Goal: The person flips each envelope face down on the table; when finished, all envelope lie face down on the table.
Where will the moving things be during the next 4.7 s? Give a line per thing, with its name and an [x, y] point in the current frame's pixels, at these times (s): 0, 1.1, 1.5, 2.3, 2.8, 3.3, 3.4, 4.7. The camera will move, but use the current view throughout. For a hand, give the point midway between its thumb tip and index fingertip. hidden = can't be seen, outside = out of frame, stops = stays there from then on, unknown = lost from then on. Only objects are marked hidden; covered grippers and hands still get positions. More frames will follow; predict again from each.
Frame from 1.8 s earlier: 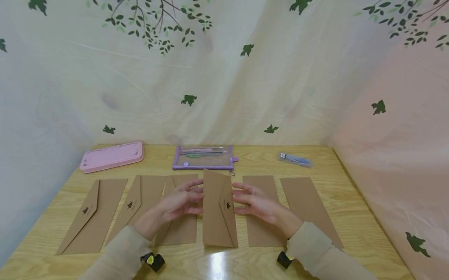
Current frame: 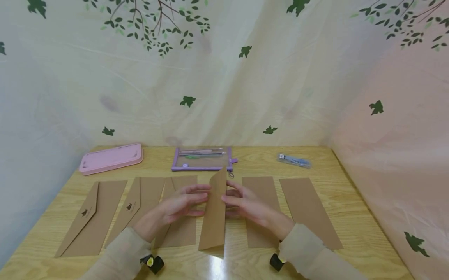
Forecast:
left hand: [209, 192] [206, 195] [206, 196] [204, 194] [182, 183] [170, 187] [169, 187] [169, 190]
right hand: [223, 189] [237, 196] [239, 197] [237, 193] [213, 176] [199, 185] [197, 187] [194, 189]

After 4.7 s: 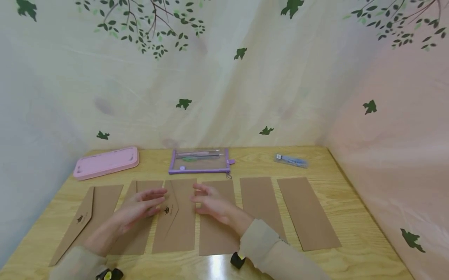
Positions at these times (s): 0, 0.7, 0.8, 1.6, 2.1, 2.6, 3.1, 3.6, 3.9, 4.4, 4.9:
left hand: [166, 194] [167, 195] [167, 195] [166, 189] [162, 183] [167, 187] [173, 190] [176, 194] [176, 196] [174, 197] [169, 197]
right hand: [192, 192] [193, 193] [193, 192] [193, 191] [193, 190] [185, 189] [180, 189] [178, 192] [178, 192] [180, 193] [187, 195]

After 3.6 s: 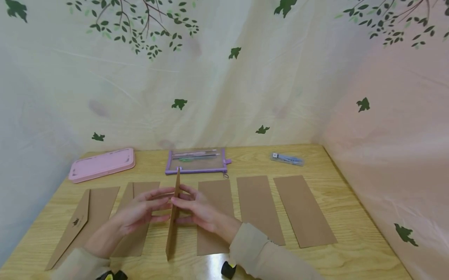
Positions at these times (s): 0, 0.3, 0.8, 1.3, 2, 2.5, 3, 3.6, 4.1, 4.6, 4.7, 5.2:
left hand: [173, 195] [173, 196] [171, 197] [166, 197] [158, 198] [157, 200] [156, 201] [141, 191] [111, 194] [117, 199] stops
right hand: [175, 192] [175, 192] [177, 193] [184, 195] [194, 201] [194, 204] [193, 205] [180, 197] [149, 201] [142, 206] stops

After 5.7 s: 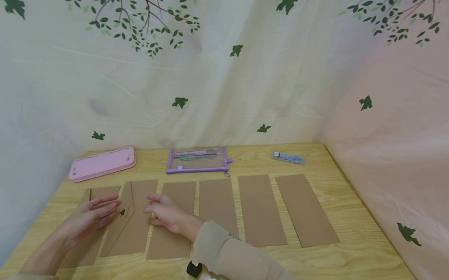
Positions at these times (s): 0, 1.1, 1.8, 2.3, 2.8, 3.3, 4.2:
left hand: [118, 201] [119, 200] [118, 199] [115, 189] [118, 188] [120, 190] [128, 195]
right hand: [145, 203] [148, 201] [148, 202] [151, 199] [146, 197] [142, 197] [131, 200]

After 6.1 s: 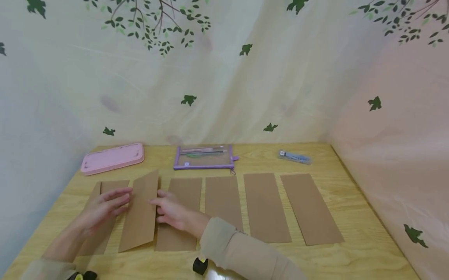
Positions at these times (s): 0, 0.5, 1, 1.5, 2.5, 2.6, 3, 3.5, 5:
left hand: [133, 193] [130, 193] [128, 194] [127, 194] [80, 196] [79, 195] [80, 196] [81, 197] [83, 197]
right hand: [150, 195] [152, 197] [150, 200] [149, 200] [111, 204] [111, 205] [116, 204] [113, 206] [109, 209]

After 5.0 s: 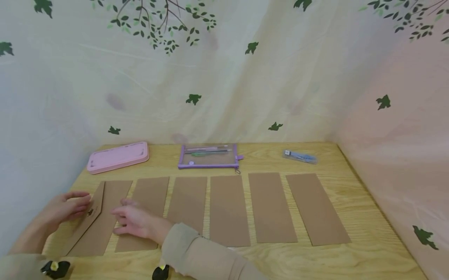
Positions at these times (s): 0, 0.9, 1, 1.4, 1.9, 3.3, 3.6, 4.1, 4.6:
brown paper envelope: [100, 216] [100, 218] [100, 217] [99, 216] [96, 213] [108, 214] [107, 213] [106, 215] [100, 216]
left hand: [89, 195] [93, 201] [92, 201] [85, 200] [87, 191] [115, 193] [116, 196] [105, 197] [95, 203]
right hand: [115, 207] [116, 208] [116, 209] [119, 205] [114, 204] [110, 203] [110, 201] [124, 199] [119, 197]

